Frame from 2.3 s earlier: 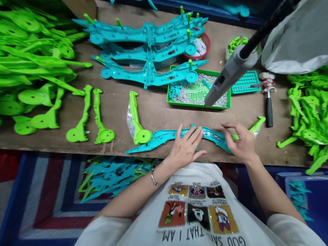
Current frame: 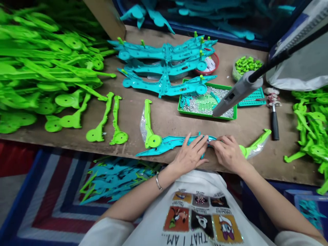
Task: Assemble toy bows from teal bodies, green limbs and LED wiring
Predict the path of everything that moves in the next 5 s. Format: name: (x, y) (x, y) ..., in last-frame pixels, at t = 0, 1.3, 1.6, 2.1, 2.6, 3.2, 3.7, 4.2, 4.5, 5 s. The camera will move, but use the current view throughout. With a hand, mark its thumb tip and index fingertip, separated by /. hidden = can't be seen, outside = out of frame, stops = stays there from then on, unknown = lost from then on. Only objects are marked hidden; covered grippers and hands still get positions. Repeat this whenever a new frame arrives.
teal bow cover half: hidden (178, 149) (267, 154) (247, 143) (216, 135) (205, 143) (202, 145) (199, 149) (198, 149) (201, 147)
right hand: (216, 147)/(211, 146) (197, 150)/(189, 141) (268, 163)/(265, 151) (250, 151)/(247, 138) (222, 142)/(215, 129) (210, 146)/(205, 134) (209, 147)/(205, 133) (208, 150)/(202, 133) (210, 153)/(205, 133) (205, 169)/(206, 165)

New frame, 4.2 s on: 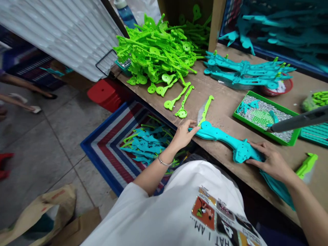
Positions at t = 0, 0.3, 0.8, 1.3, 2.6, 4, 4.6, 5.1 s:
teal bow cover half: (242, 150) (242, 150) (243, 150) (244, 149) (246, 145) (245, 135) stops
green limb with clear blade: (204, 111) (204, 111) (204, 111) (204, 111) (219, 108) (223, 98) stops
green limb with clear blade: (306, 167) (306, 167) (306, 167) (306, 167) outside (324, 170) outside outside
left hand: (198, 127)/(196, 122) (201, 120)/(196, 116) (211, 120)/(206, 105) (251, 150)/(248, 143) (294, 166)/(267, 159) (268, 166)/(258, 167) (272, 166)/(264, 164) (270, 167)/(262, 164)
right hand: (248, 158)/(247, 141) (252, 159)/(253, 140) (243, 170)/(241, 169) (249, 158)/(244, 157) (301, 190)/(284, 183) (280, 184)/(268, 180) (277, 185)/(267, 180) (272, 188)/(269, 181)

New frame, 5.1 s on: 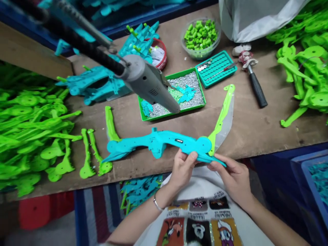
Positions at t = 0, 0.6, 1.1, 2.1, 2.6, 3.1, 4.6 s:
teal bow cover half: (156, 142) (168, 141) (162, 145) (171, 141) (170, 145) (184, 134) (171, 131)
green limb with clear blade: (110, 124) (95, 138) (100, 140) (106, 153) (99, 159) (123, 142) (130, 128)
green limb with clear blade: (223, 119) (216, 123) (197, 127) (167, 130) (158, 134) (188, 118) (194, 106)
gray electric screwdriver: (150, 83) (150, 83) (150, 83) (150, 83) (150, 83) (150, 83) (152, 90)
left hand: (197, 152)/(197, 147) (127, 156)/(141, 153) (133, 147)/(141, 146) (128, 178)/(123, 158) (124, 185)/(109, 152) (118, 178)/(122, 157) (135, 157)/(146, 153)
right hand: (214, 165)/(213, 155) (230, 154)/(229, 148) (228, 143)/(236, 128) (150, 141)/(169, 143) (154, 145)/(168, 147) (153, 140)/(170, 142) (151, 106)/(160, 86)

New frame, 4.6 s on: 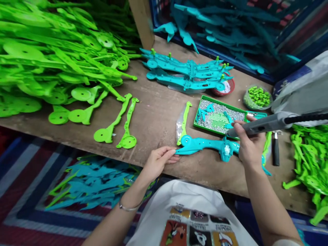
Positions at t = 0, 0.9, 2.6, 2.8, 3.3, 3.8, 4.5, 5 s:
teal bow cover half: (225, 148) (225, 148) (219, 152) (214, 152) (209, 149) stops
gray electric screwdriver: (260, 125) (252, 109) hidden (262, 131) (257, 110) (249, 106) outside (319, 199)
left hand: (176, 150)/(177, 151) (175, 151)/(177, 151) (174, 152)/(176, 153) (167, 151)/(169, 151) (161, 148)/(157, 141) (223, 157)/(222, 147) (221, 151)/(225, 138) (222, 154)/(224, 144)
right hand: (236, 127)/(248, 119) (230, 106)/(234, 105) unknown

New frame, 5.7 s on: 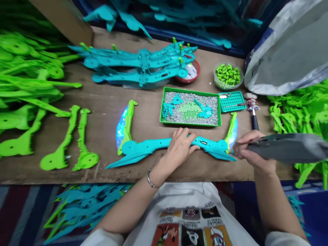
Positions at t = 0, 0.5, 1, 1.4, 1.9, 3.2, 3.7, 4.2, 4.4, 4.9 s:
gray electric screwdriver: (286, 148) (273, 112) (234, 91) (224, 91) (253, 92) hidden (253, 138) (244, 138) (249, 129) (227, 95)
small teal battery cover: hidden hidden (188, 129) (187, 138) hidden (207, 144) (207, 144) (205, 144) (204, 143) (194, 139)
left hand: (198, 147)/(197, 136) (201, 115)/(199, 114) (183, 129)/(186, 130) (187, 138)/(189, 139) (202, 141)/(201, 143) (203, 138)/(201, 141) (204, 139)/(202, 140) (202, 150)/(203, 141) (201, 149)/(203, 143) (205, 153)/(208, 141)
right hand: (241, 152)/(240, 141) (232, 116)/(235, 110) (207, 94)/(212, 89) (200, 95)/(205, 92) (216, 97)/(220, 92) unknown

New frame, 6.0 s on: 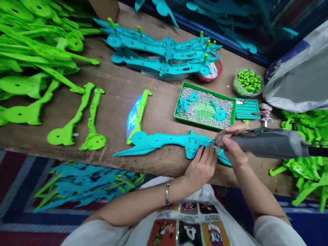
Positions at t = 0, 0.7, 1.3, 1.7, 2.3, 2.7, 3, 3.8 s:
teal bow cover half: (192, 144) (192, 143) (189, 142) (189, 142) (190, 144) (190, 144) (191, 144) (184, 143)
green limb with clear blade: (137, 116) (137, 116) (137, 116) (137, 116) (137, 116) (137, 116) (137, 116) (128, 116)
green limb with clear blade: (245, 123) (245, 123) (245, 123) (245, 123) (245, 123) (245, 123) (245, 123) (239, 132)
gray electric screwdriver: (266, 143) (259, 120) (254, 104) (249, 102) (262, 132) (255, 138) (244, 140) (254, 97)
left hand: (213, 163)/(217, 150) (215, 160)/(217, 150) (206, 148)/(203, 138) (207, 149)/(202, 127) (200, 160)/(193, 132) (200, 159)/(193, 132) (199, 158)/(194, 132) (191, 153)/(187, 131)

